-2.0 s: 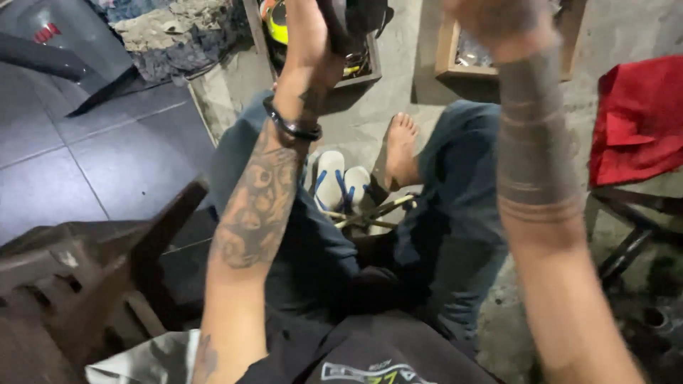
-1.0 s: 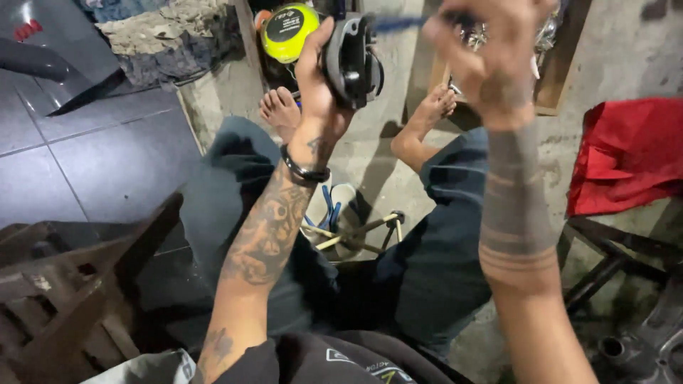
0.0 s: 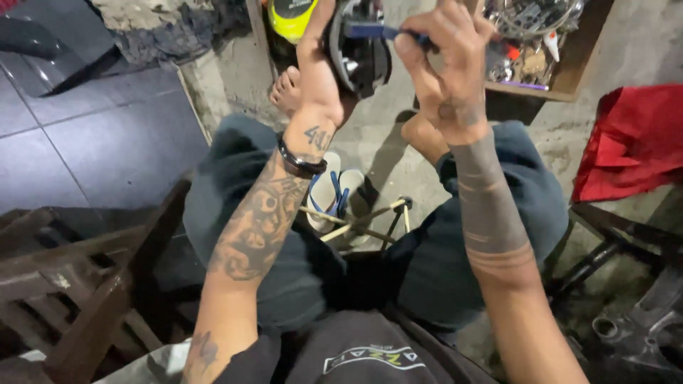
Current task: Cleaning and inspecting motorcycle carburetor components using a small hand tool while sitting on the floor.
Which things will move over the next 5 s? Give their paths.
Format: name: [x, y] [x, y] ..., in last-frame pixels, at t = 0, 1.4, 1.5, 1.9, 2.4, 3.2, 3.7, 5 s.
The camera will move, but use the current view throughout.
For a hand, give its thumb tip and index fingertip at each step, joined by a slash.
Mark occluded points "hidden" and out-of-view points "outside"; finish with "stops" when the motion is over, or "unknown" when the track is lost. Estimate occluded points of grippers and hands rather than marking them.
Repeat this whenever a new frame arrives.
gray and black metal motorcycle part: [360, 45] [386, 45] [395, 19] [389, 17] [392, 28] [381, 24] [381, 29] [371, 17]
small blue-handled brush: [388, 33] [415, 13] outside outside outside [416, 5] [424, 3] [406, 13]
left hand: [321, 10]/[351, 7] outside outside outside outside outside outside outside
right hand: [396, 39]/[403, 30] [428, 15]/[429, 8] outside outside outside [422, 16]/[433, 7] [439, 7]/outside [420, 18]/[422, 12]

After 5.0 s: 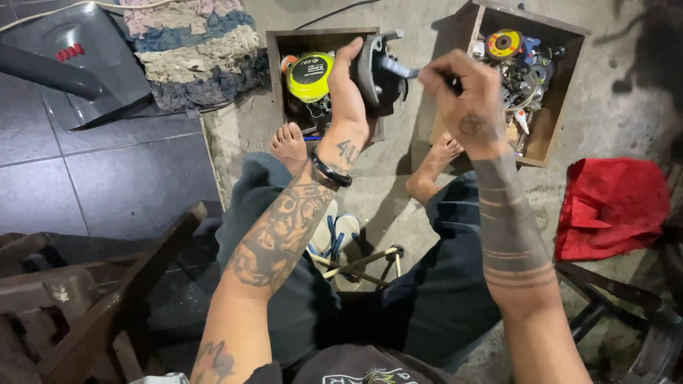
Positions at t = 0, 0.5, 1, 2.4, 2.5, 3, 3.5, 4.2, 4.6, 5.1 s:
gray and black metal motorcycle part: [381, 75] [386, 84] [401, 87] [407, 99] [406, 106] [402, 123] [399, 168] [397, 138] [392, 131] [387, 128]
small blue-handled brush: [412, 73] [428, 57] [474, 50] [454, 68] [453, 82] [461, 108] [436, 155] [438, 129] [451, 112] [437, 110]
left hand: [352, 45]/[374, 45] [365, 50]/[384, 58] [394, 57]/[411, 59] [399, 72]/[417, 81] [400, 76]/[418, 88] [394, 97]/[414, 97] [392, 148]/[409, 145] [383, 122]/[392, 111] [371, 107]/[390, 102] [365, 107]/[380, 100]
right hand: [423, 77]/[425, 73] [432, 56]/[446, 53] [480, 55]/[479, 57] [467, 70]/[470, 76] [463, 78]/[468, 85] [474, 105]/[482, 105] [448, 155]/[452, 159] [455, 125]/[464, 123] [459, 112]/[470, 117] [447, 109]/[452, 115]

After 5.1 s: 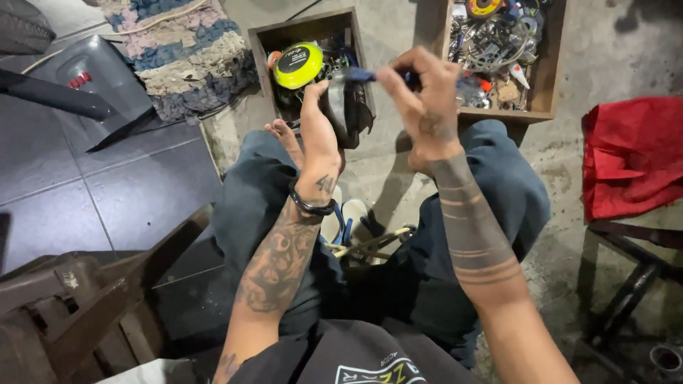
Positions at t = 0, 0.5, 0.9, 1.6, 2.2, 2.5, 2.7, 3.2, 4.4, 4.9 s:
small blue-handled brush: [372, 76] [367, 82] [358, 89] [362, 81] [351, 88] [349, 92] [355, 84] [351, 83] stops
left hand: [320, 89]/[336, 82] [311, 87]/[330, 86] [305, 86]/[321, 78] stops
right hand: [379, 73]/[390, 79] [368, 79]/[384, 78] [357, 90]/[375, 86] [361, 82]/[377, 84] [357, 86]/[370, 85] [356, 90]/[370, 92] [358, 86]/[373, 85] [352, 89]/[366, 94] stops

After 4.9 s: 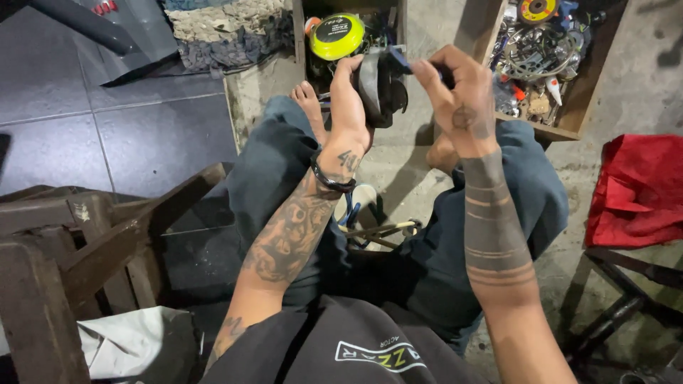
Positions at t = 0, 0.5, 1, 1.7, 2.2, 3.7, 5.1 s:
small blue-handled brush: [408, 63] [413, 67] [414, 63] [411, 65] [404, 73] [400, 72] [407, 83]
left hand: [351, 61]/[369, 59] [355, 59]/[376, 62] [356, 60]/[380, 61] [355, 61]/[379, 63] [355, 61]/[378, 63] [358, 64]/[380, 70] [355, 63]/[378, 69]

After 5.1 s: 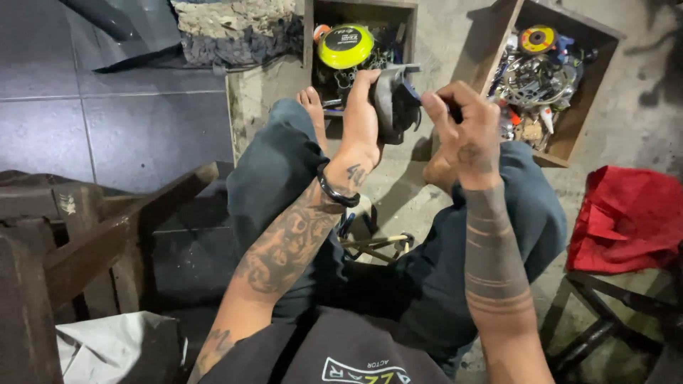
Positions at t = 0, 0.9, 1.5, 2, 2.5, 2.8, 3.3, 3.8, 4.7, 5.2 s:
gray and black metal motorcycle part: [396, 103] [390, 98] [391, 99] [399, 99] [367, 85] [356, 83] [354, 74] [347, 72] [363, 87] [366, 93]
small blue-handled brush: [418, 97] [419, 86] [416, 87] [427, 81] [406, 100] [391, 96] [392, 102] [387, 104] [391, 101] [387, 110]
left hand: [368, 73]/[390, 80] [361, 69]/[380, 74] [361, 70]/[381, 73] [370, 70]/[390, 73] [337, 68]/[354, 60] [326, 66]/[347, 65] [324, 61]/[340, 65] [314, 62]/[335, 49] [331, 74]/[347, 74] [335, 79]/[351, 75]
right hand: [430, 94]/[440, 102] [426, 89]/[433, 98] [424, 89]/[434, 99] [429, 84]/[436, 95] [413, 107]/[423, 107] [405, 108]/[404, 102] [406, 118]/[407, 115] [401, 120]/[401, 119] [404, 120]/[405, 116] [402, 124]/[401, 121]

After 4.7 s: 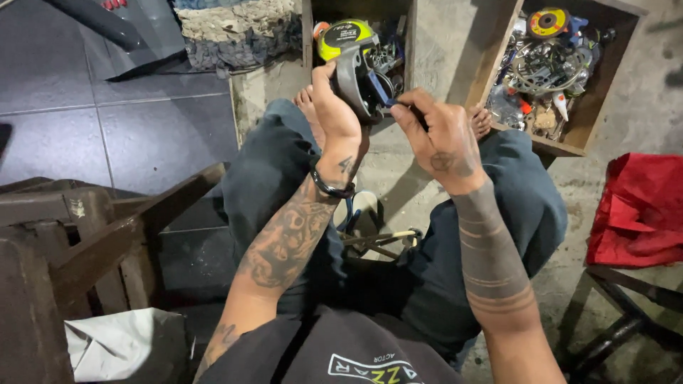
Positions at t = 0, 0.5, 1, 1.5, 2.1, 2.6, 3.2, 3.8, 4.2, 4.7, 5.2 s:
gray and black metal motorcycle part: [360, 81] [362, 88] [365, 86] [382, 80] [394, 93] [381, 90] [396, 96] [396, 96] [395, 101] [388, 82] [399, 92]
small blue-handled brush: [383, 94] [380, 103] [386, 109] [401, 105] [405, 114] [394, 115] [408, 105] [407, 109] [407, 113] [398, 113] hidden
left hand: [327, 70]/[343, 69] [331, 74]/[347, 70] [333, 71]/[351, 59] [357, 64]/[376, 55] [374, 74]/[391, 67] [358, 72]/[377, 64] [378, 78]/[395, 76] [381, 75]/[398, 69] [381, 81]/[398, 75] [376, 69]/[392, 57] [387, 81]/[403, 69]
right hand: [397, 113]/[399, 108] [396, 116]/[395, 113] [404, 117]/[405, 118] [422, 112]/[418, 111] [420, 116]/[419, 116] [413, 124]/[412, 123] [414, 116]/[421, 123] [415, 121]/[429, 132] [410, 123]/[419, 138] [412, 122]/[419, 129] [411, 123]/[416, 130]

